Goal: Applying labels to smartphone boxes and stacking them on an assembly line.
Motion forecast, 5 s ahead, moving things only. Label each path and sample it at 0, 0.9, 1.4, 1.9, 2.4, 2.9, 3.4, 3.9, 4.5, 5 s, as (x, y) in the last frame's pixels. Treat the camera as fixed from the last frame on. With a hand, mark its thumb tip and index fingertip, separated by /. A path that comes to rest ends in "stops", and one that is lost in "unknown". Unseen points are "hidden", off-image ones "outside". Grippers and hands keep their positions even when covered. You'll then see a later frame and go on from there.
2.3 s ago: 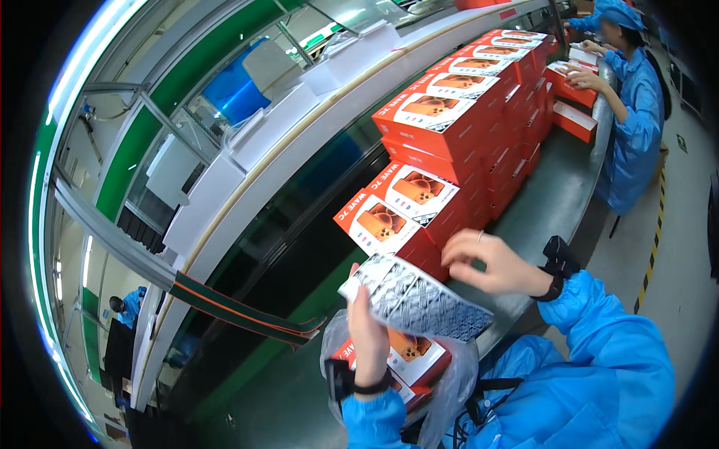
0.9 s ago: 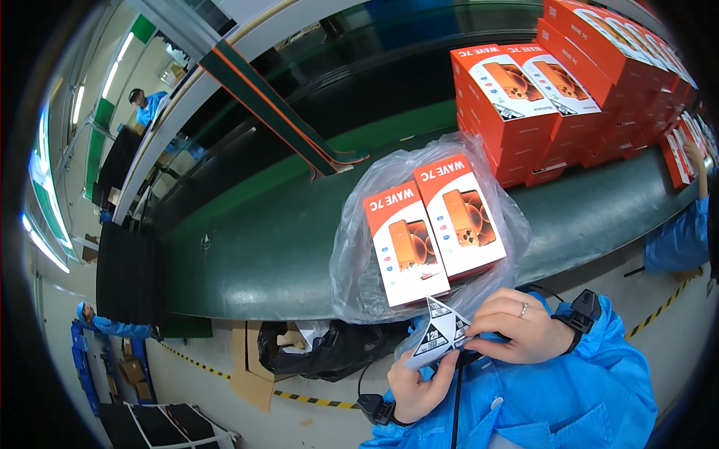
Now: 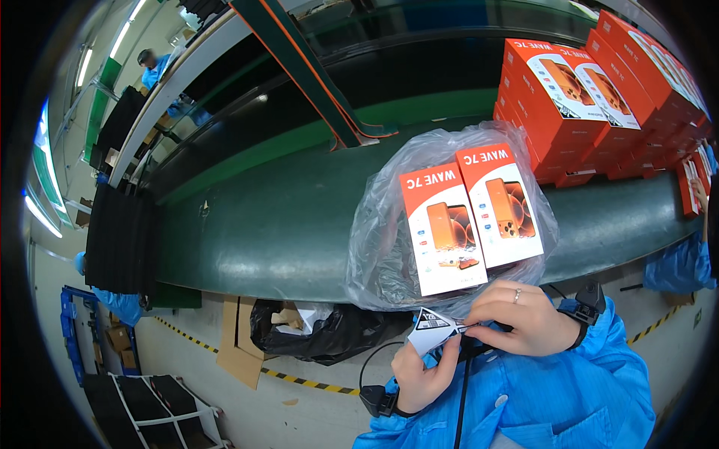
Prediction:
sheet of triangular labels: (431, 332) (384, 323) (381, 323) (411, 310) (423, 326) (449, 314) (411, 303) (404, 304) (405, 301) (581, 166)
red and white phone box: (443, 230) (443, 230) (443, 230) (443, 230) (443, 230) (443, 230) (443, 230) (443, 230) (422, 235) (565, 65)
red and white phone box: (500, 205) (500, 205) (500, 205) (500, 205) (500, 205) (500, 205) (500, 205) (500, 205) (490, 213) (612, 77)
triangular black and white label: (452, 327) (433, 288) (430, 288) (510, 203) (589, 86) stops
triangular black and white label: hidden hidden hidden hidden hidden (477, 299) (495, 259) (492, 257) (572, 175) (620, 103)
left hand: (456, 337)/(441, 324) (385, 340)/(364, 326) (383, 341)/(360, 326) (406, 346)/(396, 333) (442, 337)/(430, 332) (453, 328)/(440, 313) (434, 324)/(424, 318) (427, 325)/(415, 318) (397, 315)/(397, 290) (554, 129)/(542, 114)
right hand: (475, 334)/(473, 320) (440, 285)/(444, 281) (438, 286)/(450, 273) (444, 310)/(451, 299) (462, 338)/(457, 320) (494, 328)/(496, 315) (504, 254)/(507, 253) (499, 257)/(506, 244) (509, 283)/(526, 225) (640, 130)/(650, 113)

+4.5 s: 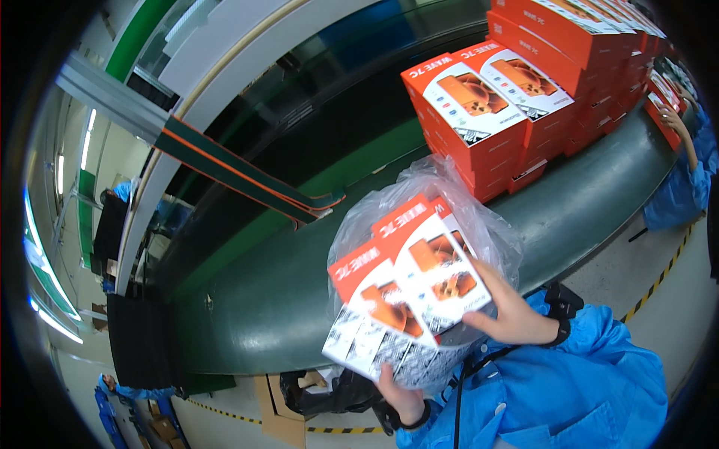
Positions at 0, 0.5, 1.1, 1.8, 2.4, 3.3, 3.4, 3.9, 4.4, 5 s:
sheet of triangular labels: (388, 354) (505, 186) (439, 328) (308, 420) (367, 396) (360, 371) (364, 368) (364, 371) (393, 364) (401, 356)
red and white phone box: (380, 297) (455, 80) (460, 70) stops
red and white phone box: (434, 260) (518, 60) (513, 45) stops
triangular black and white label: (491, 206) (527, 95) (537, 75) stops
triangular black and white label: hidden hidden hidden hidden (394, 389) (406, 337) stops
left hand: (381, 368)/(380, 345) (455, 168)/(446, 149) (440, 351)/(413, 319) (337, 425)/(288, 417) (404, 398)/(390, 392) (371, 385)/(368, 383) (374, 384)/(369, 381) (378, 386)/(373, 381) (399, 389)/(393, 382) (425, 370)/(416, 365)
right hand: (469, 320)/(472, 260) (566, 109)/(572, 81) (513, 344)/(501, 331) (440, 389)/(429, 387) (416, 394)/(405, 382) (410, 334)/(416, 329) (411, 334)/(416, 330) (412, 334)/(417, 320) (408, 368)/(402, 357) (432, 368)/(430, 357)

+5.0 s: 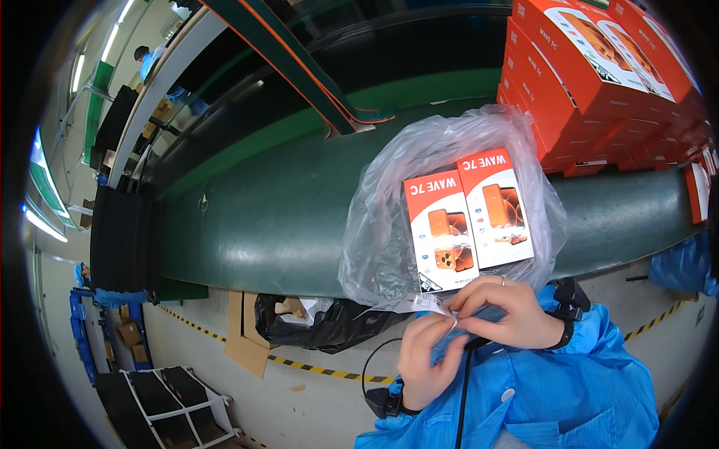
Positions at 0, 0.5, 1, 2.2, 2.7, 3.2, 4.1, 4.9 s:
sheet of triangular labels: (429, 305) (391, 293) (388, 290) hidden hidden hidden (311, 230) (586, 92)
red and white phone box: (440, 230) (440, 230) (440, 230) hidden hidden hidden (305, 129) (582, 7)
red and white phone box: (495, 208) (495, 208) (495, 208) (504, 230) (480, 225) (467, 222) (487, 185) (638, 38)
triangular black and white label: (452, 313) (485, 261) (480, 264) hidden hidden hidden (511, 274) hidden
left hand: (450, 329)/(443, 320) (410, 322)/(404, 323) (404, 321)/(396, 317) (527, 143)/(524, 137) (535, 118)/(526, 110) (531, 119)/(515, 107) (275, 226)/(297, 202) (539, 76)/(543, 82)
right hand: (462, 329)/(464, 315) (492, 257)/(496, 254) (486, 260)/(495, 255) (499, 242)/(503, 221) (490, 236)/(489, 217) (481, 248)/(488, 224) (548, 186)/(506, 187) unknown

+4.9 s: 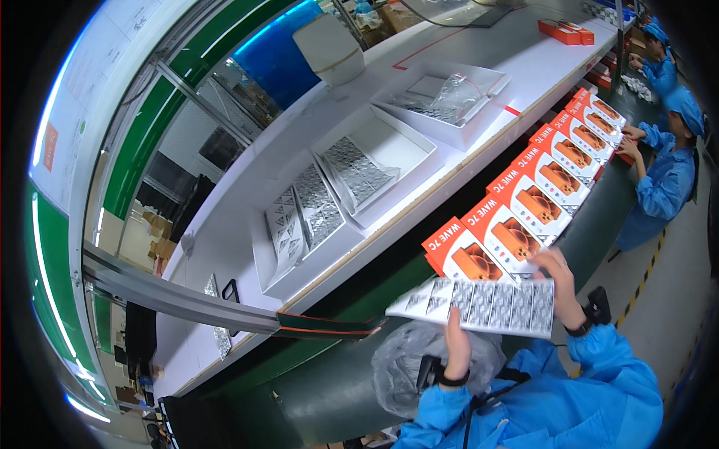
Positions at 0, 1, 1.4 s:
sheet of triangular labels: (477, 305) (476, 345) (461, 349)
clear plastic bag: (433, 365) (409, 409) (462, 411)
left hand: (454, 309)/(458, 297) (384, 436)/(379, 436) outside/(474, 434)
right hand: (538, 272)/(534, 261) (483, 348)/(480, 334) (471, 420)/(446, 409)

